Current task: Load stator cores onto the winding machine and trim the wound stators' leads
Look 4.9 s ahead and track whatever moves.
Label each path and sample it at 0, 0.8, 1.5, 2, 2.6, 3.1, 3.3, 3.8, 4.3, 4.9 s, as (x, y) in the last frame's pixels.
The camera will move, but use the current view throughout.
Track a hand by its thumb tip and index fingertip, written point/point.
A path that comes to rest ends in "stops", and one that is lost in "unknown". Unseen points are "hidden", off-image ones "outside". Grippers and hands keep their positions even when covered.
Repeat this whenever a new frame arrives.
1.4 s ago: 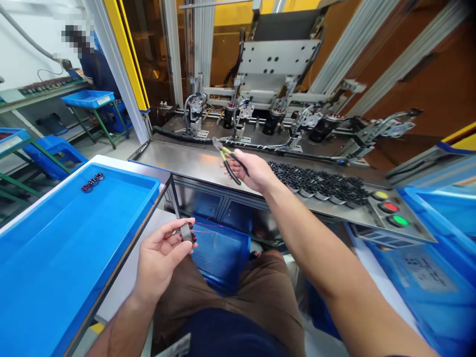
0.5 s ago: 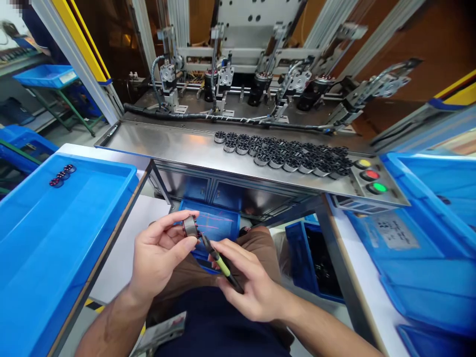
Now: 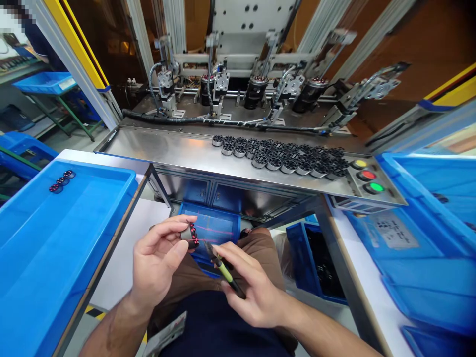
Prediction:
green-handled wire cutters: (222, 269) (221, 266) (222, 258) (237, 269) (230, 279) (228, 275) (227, 273) (227, 260) (180, 171) (135, 150)
wound stator with red wire: (190, 235) (192, 242) (193, 243) (193, 240) (194, 240) (192, 241) (192, 241) (153, 249) (59, 253) hidden
left hand: (185, 242)/(186, 228) (190, 248)/(192, 238) (190, 253)/(193, 242) (193, 251)/(194, 234) (186, 251)/(184, 238) (185, 252)/(181, 239) (185, 250)/(184, 236) (140, 258)/(147, 221) (66, 254)/(51, 236) unknown
right hand: (228, 284)/(212, 249) (227, 280)/(210, 247) (225, 273)/(213, 239) (244, 290)/(225, 248) (245, 310)/(220, 256) (235, 302)/(215, 254) (234, 298)/(209, 255) (229, 279)/(215, 245) (186, 186)/(173, 165) (139, 155)/(141, 153)

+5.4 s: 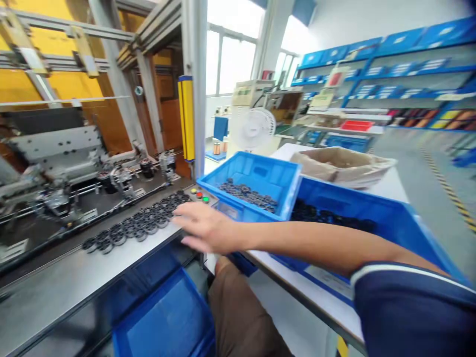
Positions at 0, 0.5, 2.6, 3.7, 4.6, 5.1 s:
metal stator core: hidden hidden (284, 162) (284, 231) (290, 243) (278, 244)
black plastic stator end cap: hidden hidden hidden (310, 232) (306, 246) (306, 249)
right hand: (185, 243)/(175, 225) (331, 244)/(318, 243) (347, 250)/(330, 252) (315, 230)/(311, 228) (310, 244)/(307, 240) (326, 255)/(315, 256)

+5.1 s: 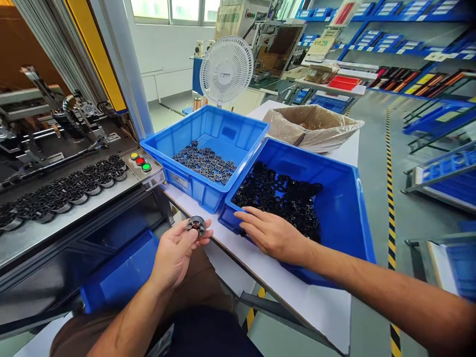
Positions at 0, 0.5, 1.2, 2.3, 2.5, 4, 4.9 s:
metal stator core: (196, 227) (191, 238) (186, 253) (237, 235) (243, 233) (223, 265) (208, 261)
black plastic stator end cap: (213, 238) (215, 238) (194, 253) (236, 233) (241, 231) (223, 271) (208, 269)
left hand: (198, 229)/(202, 222) (201, 251)/(194, 223) (205, 273)/(191, 240) (224, 245)/(235, 258) (232, 236)/(241, 248) (222, 275)/(224, 253) (203, 267)/(204, 251)
right hand: (250, 230)/(241, 230) (222, 230)/(220, 230) (201, 256)/(190, 245) (231, 272)/(221, 260) (246, 246)/(241, 230) (230, 275)/(222, 254) (208, 277)/(209, 251)

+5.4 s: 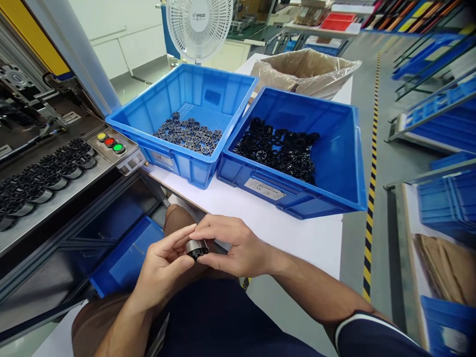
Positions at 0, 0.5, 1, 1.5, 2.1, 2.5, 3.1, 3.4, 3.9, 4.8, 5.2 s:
metal stator core: (196, 247) (179, 243) (176, 248) (175, 244) (179, 250) (189, 237) (224, 204) (222, 209) (213, 217) (183, 247) (179, 251)
black plastic stator end cap: (197, 253) (184, 247) (182, 252) (179, 249) (180, 256) (189, 243) (224, 202) hidden hidden (182, 241) (179, 256)
left hand: (192, 256)/(196, 226) (183, 258)/(180, 228) (175, 257)/(176, 232) (182, 256)/(174, 226) (175, 259)/(177, 235) (184, 243)/(180, 218) (180, 232)/(171, 216) (184, 234)/(176, 218) (184, 236)/(180, 221) (174, 253)/(180, 233) (178, 256)/(178, 240)
right hand: (198, 259)/(188, 241) (189, 258)/(185, 246) (185, 260)/(177, 242) (183, 257)/(176, 244) (186, 259)/(176, 238) (193, 238)/(183, 225) (230, 222)/(230, 199) (220, 225)/(216, 206) (232, 215)/(230, 196) (189, 256)/(177, 244) (186, 258)/(175, 247)

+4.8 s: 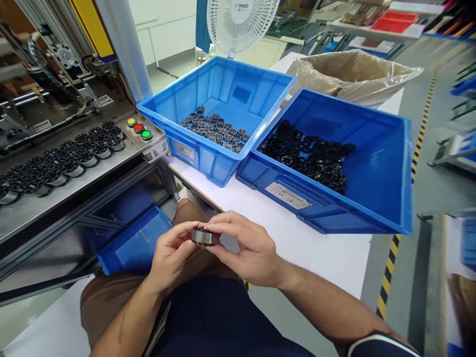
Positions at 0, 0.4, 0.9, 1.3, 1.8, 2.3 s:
metal stator core: (203, 236) (200, 239) (198, 239) (197, 237) (195, 236) (195, 241)
black plastic stator end cap: (203, 230) (200, 244) (198, 242) (197, 237) stops
left hand: (192, 240)/(199, 223) (198, 244)/(199, 228) (203, 262)/(191, 222) (201, 248)/(193, 221) (202, 251)/(193, 220) (182, 238)/(203, 224)
right hand: (210, 245)/(203, 231) (207, 247)/(200, 233) (203, 243)/(199, 228) (203, 233)/(198, 227) (204, 231)/(198, 230) (197, 253)/(193, 236)

